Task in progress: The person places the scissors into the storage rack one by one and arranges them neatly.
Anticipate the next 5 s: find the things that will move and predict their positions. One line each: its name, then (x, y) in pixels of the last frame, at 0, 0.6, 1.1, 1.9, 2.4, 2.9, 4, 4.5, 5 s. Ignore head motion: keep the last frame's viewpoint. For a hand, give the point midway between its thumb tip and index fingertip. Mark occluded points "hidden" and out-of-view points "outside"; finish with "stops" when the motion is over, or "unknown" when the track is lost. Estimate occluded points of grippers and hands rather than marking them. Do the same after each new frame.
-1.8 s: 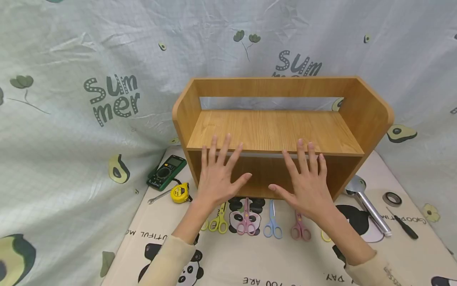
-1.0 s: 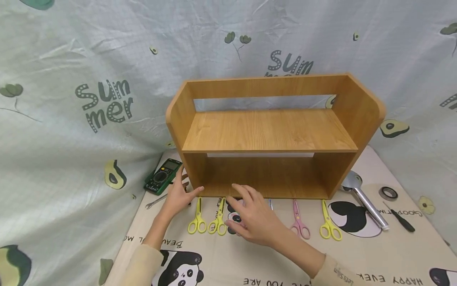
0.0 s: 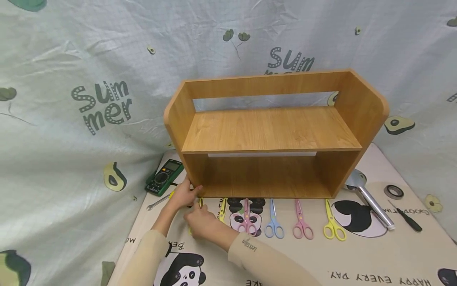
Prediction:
yellow scissors: (199, 218) (198, 219) (197, 219) (198, 231) (201, 221) (203, 195) (194, 142) stops
right hand: (189, 226) (192, 225) (192, 227) (191, 244) (196, 239) (200, 203) (189, 147) (190, 144) (189, 141)

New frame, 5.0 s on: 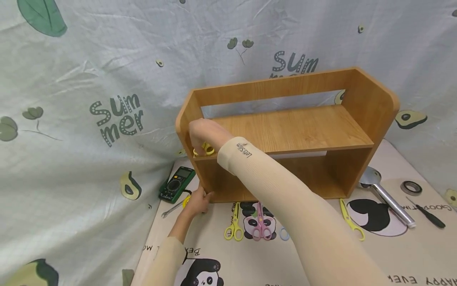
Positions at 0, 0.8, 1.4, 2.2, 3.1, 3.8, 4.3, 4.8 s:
right hand: (199, 146) (199, 146) (205, 153) (223, 228) stops

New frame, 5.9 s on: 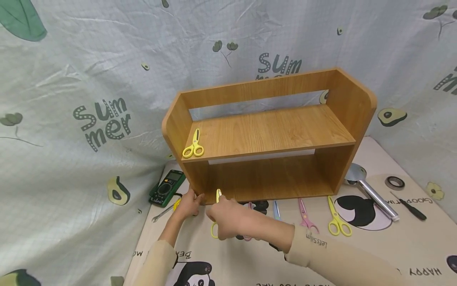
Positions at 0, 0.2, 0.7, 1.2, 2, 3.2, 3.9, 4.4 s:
yellow scissors: (219, 214) (216, 203) (213, 177) (212, 150) (216, 142) stops
right hand: (215, 232) (212, 220) (208, 190) (207, 159) (211, 144) (213, 148) (212, 147) (207, 177)

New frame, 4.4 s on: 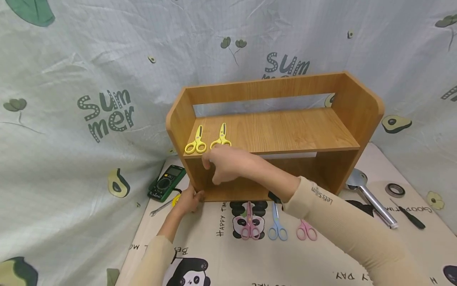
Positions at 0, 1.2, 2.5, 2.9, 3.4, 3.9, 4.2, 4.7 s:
pink scissors: (250, 223) (250, 222) (250, 222) (251, 222) (249, 223) (248, 217) (249, 214) (250, 200)
right hand: (210, 175) (242, 233) (239, 236) (238, 235) (238, 237) (236, 233) (238, 231) (241, 216)

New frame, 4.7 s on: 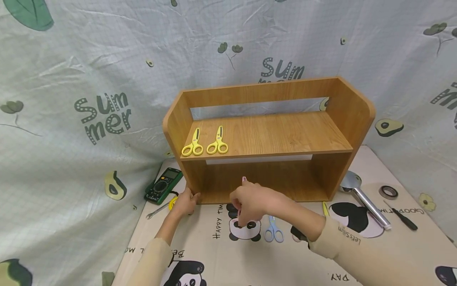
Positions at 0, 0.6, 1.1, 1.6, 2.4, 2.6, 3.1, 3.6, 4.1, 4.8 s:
pink scissors: (246, 202) (243, 181) (248, 156) (247, 144) (244, 140) stops
right hand: (237, 218) (237, 194) (237, 166) (238, 149) (235, 145) (235, 145) (233, 148) (233, 149) (248, 199) (261, 237)

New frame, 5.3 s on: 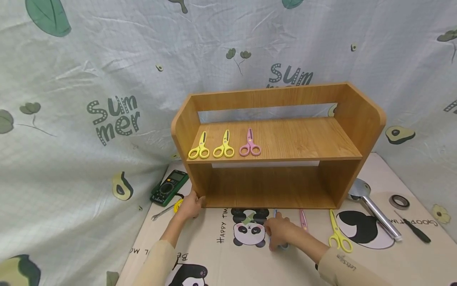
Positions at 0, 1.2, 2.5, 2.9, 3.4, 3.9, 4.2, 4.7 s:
blue scissors: (278, 231) (278, 232) (279, 232) (279, 235) (276, 233) (277, 219) (279, 201) (280, 163)
right hand: (267, 243) (265, 243) (265, 244) (266, 246) (266, 249) (268, 236) (271, 219) (268, 176)

